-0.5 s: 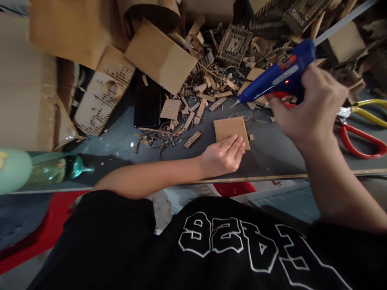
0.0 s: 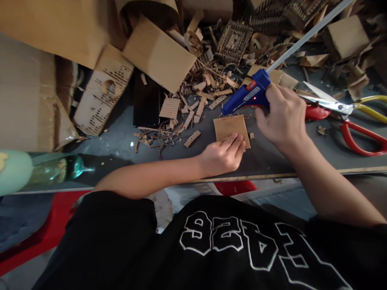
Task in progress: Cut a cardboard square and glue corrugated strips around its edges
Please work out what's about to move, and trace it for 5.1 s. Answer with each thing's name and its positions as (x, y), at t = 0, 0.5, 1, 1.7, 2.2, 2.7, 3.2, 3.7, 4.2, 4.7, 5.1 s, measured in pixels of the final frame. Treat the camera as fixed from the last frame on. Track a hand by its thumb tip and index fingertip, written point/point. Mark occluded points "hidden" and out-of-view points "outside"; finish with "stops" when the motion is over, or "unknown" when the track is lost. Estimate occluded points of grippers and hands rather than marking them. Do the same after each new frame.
blue hot glue gun: (251, 93) (254, 92) (273, 85) (276, 86) (301, 62) (284, 73) (294, 78) stops
corrugated cardboard strip: (192, 139) (192, 139) (192, 139) (192, 139) (203, 131) (215, 122) (226, 114) (225, 116) (221, 116) stops
left hand: (245, 148)/(244, 144) (245, 149)/(244, 144) (245, 149)/(244, 143) (245, 148)/(244, 143) (219, 144)/(216, 131) (207, 116)/(206, 113) (222, 112)/(220, 110) (217, 115)/(217, 115) (214, 114)/(213, 114) stops
right hand: (259, 110)/(256, 90) (267, 108)/(261, 90) (284, 104)/(286, 98) (294, 103)/(290, 95) (287, 92)/(324, 58) (263, 97)/(277, 68) (237, 109)/(230, 111) (235, 112)/(229, 113) (222, 139)/(219, 102) (223, 138)/(219, 102) (221, 137)/(218, 114)

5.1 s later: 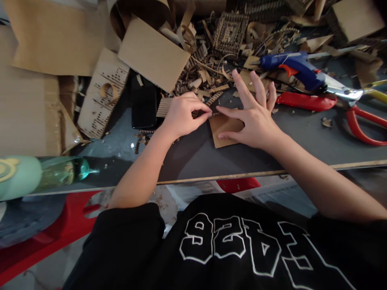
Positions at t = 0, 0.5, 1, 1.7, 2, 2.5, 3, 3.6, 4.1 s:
small cardboard square: (226, 130) (225, 130) (225, 130) (227, 129) (232, 126) (233, 127) (232, 128) (228, 138) (230, 140)
corrugated cardboard strip: (216, 114) (216, 114) (216, 114) (214, 120) (215, 126) (217, 127) (216, 128) stops
left hand: (210, 113)/(211, 114) (211, 113)/(211, 113) (212, 114)/(212, 115) (215, 115)/(209, 117) (217, 123)/(212, 122) (218, 120)/(219, 118) (218, 121)/(218, 122) (204, 106)/(203, 106) (211, 105)/(206, 107)
right hand: (219, 134)/(215, 111) (222, 136)/(214, 110) (223, 137)/(214, 110) (229, 145)/(231, 116) (240, 141)/(230, 113) (240, 140)/(228, 117) (240, 140)/(227, 116) (231, 148)/(224, 117) (256, 95)/(255, 80)

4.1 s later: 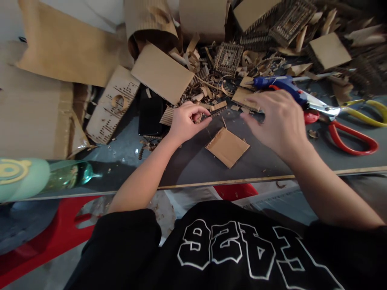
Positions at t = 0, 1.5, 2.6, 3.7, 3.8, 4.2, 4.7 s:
blue hot glue gun: (280, 85) (291, 70) (279, 88) stops
small cardboard square: (228, 147) (220, 141) (220, 146) stops
corrugated cardboard strip: (213, 138) (227, 130) (213, 133) stops
left hand: (211, 116)/(207, 118) (214, 159)/(217, 144) (239, 156)/(227, 145) (237, 159)/(234, 148) (238, 159)/(232, 148) stops
right hand: (250, 110)/(248, 97) (281, 89)/(301, 76) (221, 118)/(218, 120) (231, 123)/(227, 126) (230, 123)/(226, 126) (230, 123)/(225, 126) (228, 125)/(223, 127)

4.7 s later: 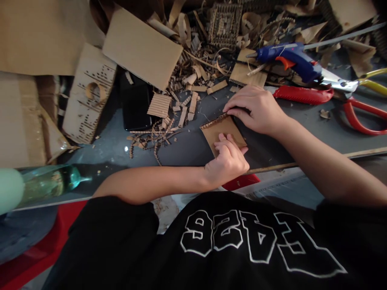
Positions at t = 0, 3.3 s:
small cardboard square: (223, 136) (210, 106)
corrugated cardboard strip: (214, 121) (189, 101)
left hand: (245, 149)/(232, 137) (201, 142)/(176, 96)

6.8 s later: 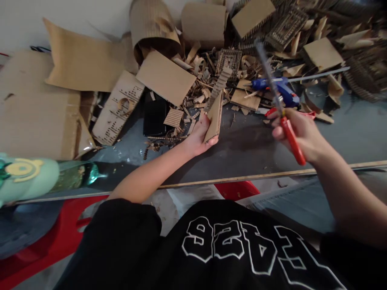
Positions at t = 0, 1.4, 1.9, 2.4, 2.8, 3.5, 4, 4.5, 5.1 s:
small cardboard square: (215, 118) (224, 126) (228, 132) (230, 130) (238, 143) (237, 141) (234, 142) (232, 142) (230, 139)
scissors with red and yellow handles: hidden (259, 121) (288, 112) (325, 101) stops
corrugated cardboard strip: (216, 93) (225, 105) (229, 111) (230, 114) (237, 132) (239, 128) (232, 128) (234, 123) (242, 130)
left hand: (206, 102)/(215, 123) (223, 119)/(224, 136) (226, 126)/(226, 124) (229, 130)/(220, 131) (234, 145)/(230, 143) (234, 142)/(229, 140) (234, 142)/(225, 145) (235, 138)/(229, 138) (226, 124)/(216, 117)

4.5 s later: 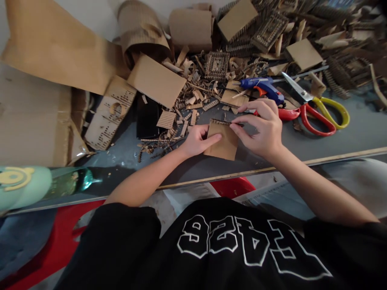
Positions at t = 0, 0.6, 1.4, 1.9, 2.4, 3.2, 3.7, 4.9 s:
blue hot glue gun: (263, 88) (263, 88) (262, 86) (270, 75) outside (262, 76) (260, 79) (301, 51)
corrugated cardboard strip: (223, 122) (232, 128) (235, 130) stops
corrugated cardboard strip: (210, 105) (210, 105) hidden hidden hidden (225, 96) (224, 97) (189, 98)
left hand: (224, 136)/(221, 137) (217, 124)/(208, 117) (206, 124)/(209, 120) (226, 143)/(219, 133) (222, 135)/(215, 132) (240, 98)/(233, 103) (238, 96)/(231, 107) (193, 104)/(197, 103)
right hand: (233, 125)/(232, 123) (238, 137)/(241, 120) (259, 93)/(280, 85) (270, 87)/(275, 86) (280, 60)/(294, 39) (254, 95)/(269, 95) (252, 98)/(267, 97) (275, 72)/(284, 74)

